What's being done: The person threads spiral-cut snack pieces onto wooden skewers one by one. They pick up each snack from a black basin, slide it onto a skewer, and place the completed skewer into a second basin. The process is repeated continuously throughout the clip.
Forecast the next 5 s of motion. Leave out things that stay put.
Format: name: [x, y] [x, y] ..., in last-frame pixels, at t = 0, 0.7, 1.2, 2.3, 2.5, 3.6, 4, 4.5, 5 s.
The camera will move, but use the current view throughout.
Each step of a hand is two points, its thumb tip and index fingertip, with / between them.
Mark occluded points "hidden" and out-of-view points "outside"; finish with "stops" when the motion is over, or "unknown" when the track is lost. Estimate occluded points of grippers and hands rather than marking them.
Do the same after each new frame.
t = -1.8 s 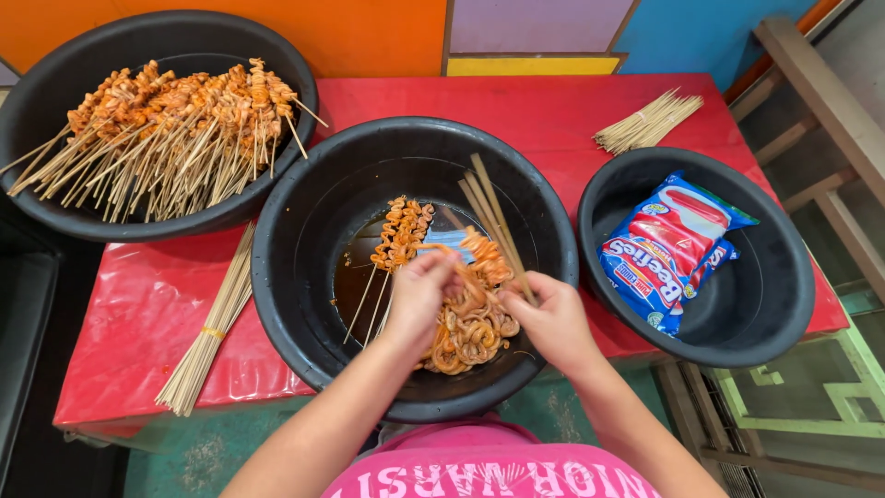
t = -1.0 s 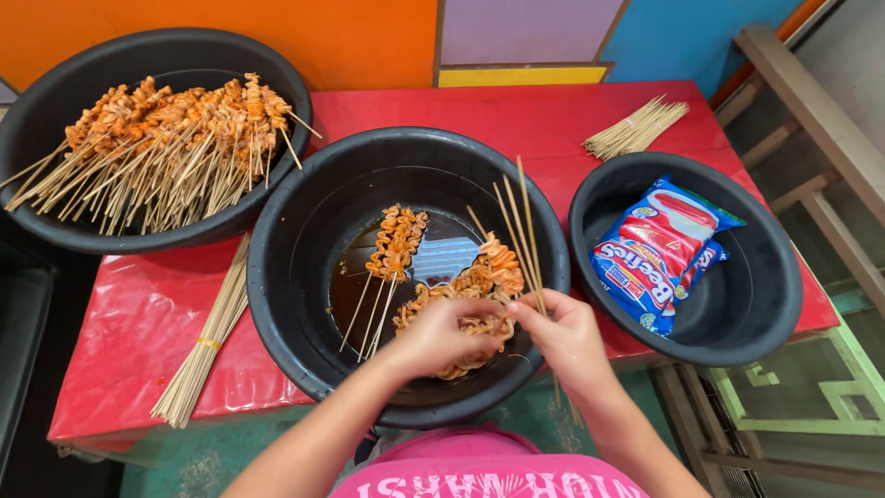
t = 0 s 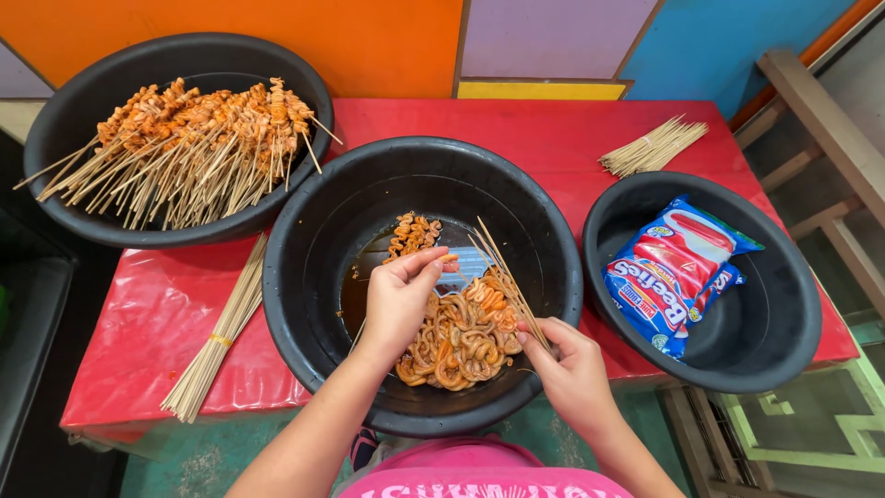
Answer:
handful of bare wooden skewers: [512, 284] [523, 283] [520, 282] [525, 279] [524, 279] [538, 273] [514, 273] [501, 267] [491, 266]
skewer threaded with orange spiral snack: [494, 302] [505, 310] [507, 303] [515, 303] [512, 298] [511, 283] [470, 255] [432, 245] [423, 251]
left hand: [440, 264]/[449, 250] [437, 280]/[447, 270] [441, 265]/[446, 255] [454, 268]/[456, 261] [453, 267]/[455, 257] [472, 281]/[488, 283] [482, 280]/[477, 291] [455, 259]/[457, 275] [437, 257]/[443, 267]
right hand: [523, 338]/[519, 327] [543, 339]/[535, 332] [540, 333]/[533, 322] [546, 332]/[538, 325] [541, 334]/[533, 325] [542, 333]/[537, 320] [525, 334]/[519, 328] [509, 327]/[504, 321] [498, 326]/[493, 322]

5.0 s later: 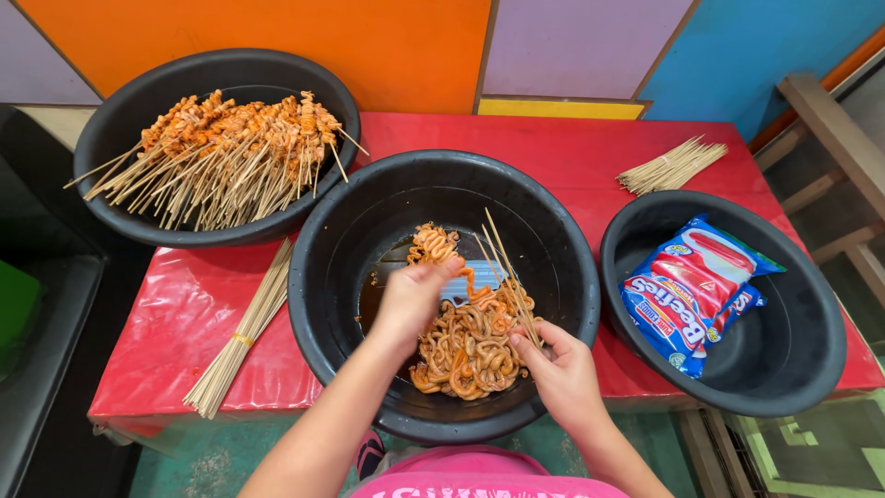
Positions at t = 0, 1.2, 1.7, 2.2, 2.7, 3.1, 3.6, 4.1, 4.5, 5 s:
handful of bare wooden skewers: [510, 279] [539, 315] [568, 318] [490, 299] [507, 292] [505, 292] [505, 283] [525, 304] [521, 296] [528, 288]
skewer threaded with orange spiral snack: [449, 261] [420, 245] [438, 260] [436, 251] stops
skewer threaded with orange spiral snack: hidden hidden hidden [463, 287] [469, 288] [466, 289] [475, 292] [484, 313] [479, 299] [488, 294]
left hand: [458, 269]/[464, 279] [433, 243]/[428, 249] [411, 240]/[418, 226] [449, 272]/[458, 268] [451, 282]/[455, 264] [444, 275]/[445, 262] [458, 293]/[459, 281] [467, 303]/[472, 298] [458, 291]/[460, 283] [460, 289]/[467, 283]
right hand: [517, 339]/[511, 335] [530, 335]/[512, 332] [562, 339]/[541, 335] [514, 352]/[500, 338] [520, 351]/[510, 336] [517, 353]/[506, 336] [517, 341]/[504, 329] [551, 347]/[534, 337] [541, 349]/[527, 338] [547, 343]/[532, 329]

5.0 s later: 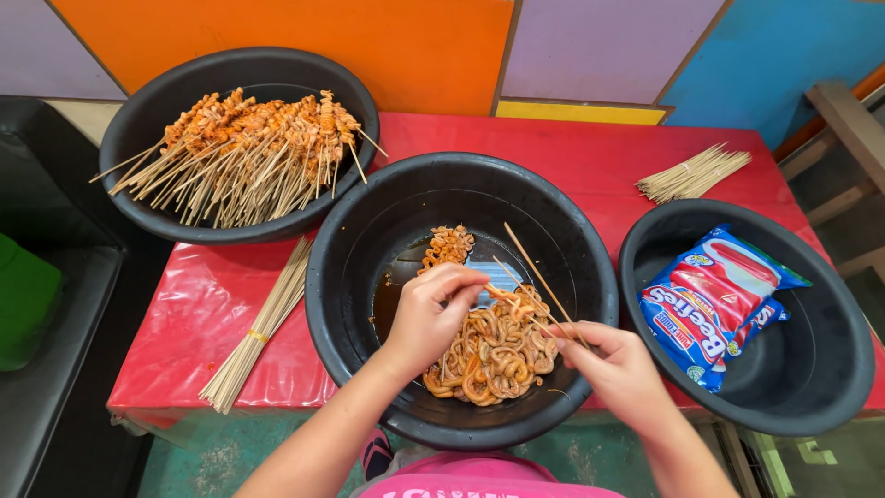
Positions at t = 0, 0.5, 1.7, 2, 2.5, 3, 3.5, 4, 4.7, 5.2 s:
handful of bare wooden skewers: [543, 290] [538, 296] [548, 299] [547, 289] [550, 303] [533, 281] [558, 279] [571, 287] [561, 297] [535, 291]
skewer threaded with orange spiral snack: [503, 296] [502, 300] [507, 297] [514, 299] [513, 306] [525, 307] [538, 310] [553, 317] [542, 332] [526, 319]
orange snack strip: hidden hidden hidden hidden hidden hidden hidden hidden [503, 380] [518, 345]
left hand: [476, 290]/[483, 284] [479, 287]/[480, 279] [476, 282]/[481, 271] [486, 299]/[490, 281] [481, 286]/[490, 278] [509, 298]/[514, 312] [453, 316]/[450, 295] [433, 297]/[431, 283] [494, 399]/[486, 391] [517, 358]/[516, 356]
right hand: [562, 347]/[547, 332] [561, 349]/[544, 335] [569, 352]/[555, 336] [559, 348]/[549, 333] [576, 348]/[559, 336] [544, 336]/[535, 327] [560, 338]/[551, 327] [571, 344]/[562, 334] [558, 357]/[550, 353] [527, 347]/[519, 340]

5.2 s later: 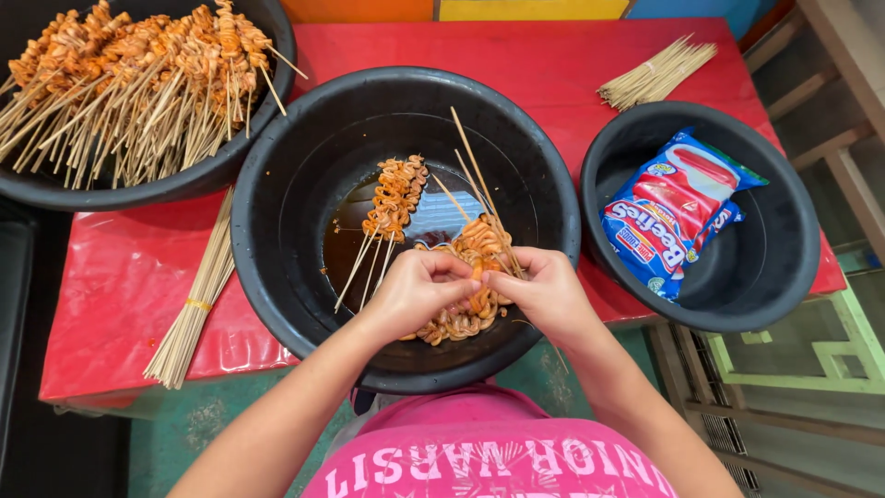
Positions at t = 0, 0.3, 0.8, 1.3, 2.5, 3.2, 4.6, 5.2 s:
handful of bare wooden skewers: [491, 214] [511, 210] [595, 229] [533, 215] [519, 222] [511, 229] [510, 239] [509, 230]
skewer threaded with orange spiral snack: [484, 246] [502, 233] [574, 233] [510, 239] [491, 273] [492, 267] [492, 268] [484, 262]
orange snack strip: [477, 274] [478, 274] [495, 271] [495, 261] [456, 247] [445, 244] stops
left hand: [477, 287]/[476, 285] [459, 264]/[464, 262] [420, 250]/[425, 254] [481, 274]/[484, 264] [440, 250]/[444, 233] [436, 240]/[434, 230] [422, 234]/[428, 225] [430, 249]/[433, 237]
right hand: [486, 276]/[478, 268] [505, 273]/[497, 267] [572, 270]/[571, 278] [525, 266]/[511, 277] [515, 294]/[505, 292] [523, 285]/[515, 284] [521, 290]/[515, 290] [513, 288]/[505, 284]

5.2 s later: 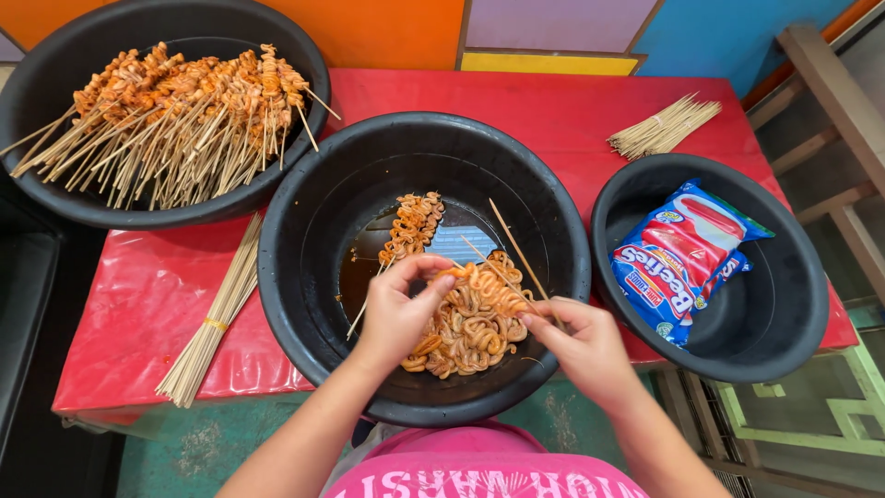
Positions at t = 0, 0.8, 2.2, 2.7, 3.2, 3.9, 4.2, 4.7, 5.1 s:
handful of bare wooden skewers: [524, 264] [530, 260] [539, 263] [551, 272] [532, 265] [497, 257] [497, 247] [473, 246] [457, 251]
skewer threaded with orange spiral snack: [499, 293] [514, 289] [506, 293] [506, 305] [500, 284] [417, 243] [400, 230] [357, 236] [285, 230]
orange snack strip: [459, 275] [473, 266] [472, 263] [461, 277] [460, 258] hidden hidden hidden hidden
left hand: [449, 279]/[452, 267] [452, 270]/[458, 254] [455, 273]/[464, 251] [447, 270]/[457, 264] [446, 262]/[452, 247] [453, 257]/[442, 232] [472, 269]/[441, 236] [427, 238]/[400, 207] [388, 224]/[376, 196]
right hand: [526, 321]/[518, 316] [534, 319]/[526, 318] [538, 321]/[531, 318] [548, 326]/[545, 329] [536, 320]/[535, 317] [510, 321]/[498, 308] [501, 316]/[493, 309] [481, 310]/[476, 303] [469, 320]/[463, 310]

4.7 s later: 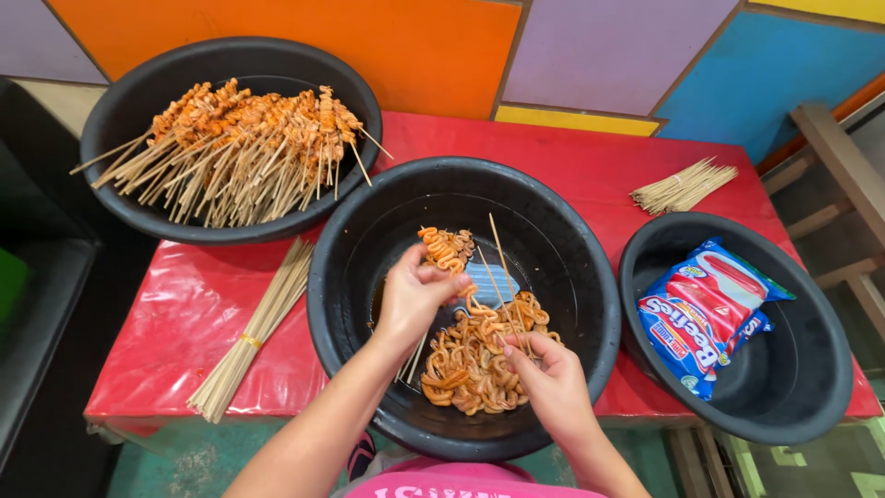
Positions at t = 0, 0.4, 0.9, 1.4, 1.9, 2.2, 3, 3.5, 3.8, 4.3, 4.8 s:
handful of bare wooden skewers: [503, 288] [487, 292] [481, 292] [488, 288] [482, 287] [537, 304] [569, 300] [534, 288] [525, 288] [516, 271] [527, 270]
skewer threaded with orange spiral snack: [455, 270] [399, 262] [353, 261] [376, 267] [392, 239] [418, 233] [478, 261] stops
orange snack strip: hidden hidden hidden hidden hidden hidden [487, 297] [526, 326] [526, 340] [508, 337] [517, 328]
left hand: [463, 277]/[438, 245] [428, 260]/[417, 233] [417, 249]/[412, 230] [263, 136]/[245, 126] [456, 256]/[457, 246] [440, 238]/[435, 239] [466, 311]/[476, 307] [522, 333]/[522, 330] [515, 345]/[529, 322] [507, 354]/[508, 342] [507, 336]/[517, 330]
right hand: [508, 351]/[502, 344] [494, 360]/[489, 350] [477, 362]/[473, 352] [481, 353]/[473, 342] [475, 328]/[467, 317] [524, 327]/[512, 316] [570, 343]/[556, 329] [536, 352]/[532, 335] [529, 356]/[539, 342] [521, 340]/[522, 316] [524, 338]/[520, 333]

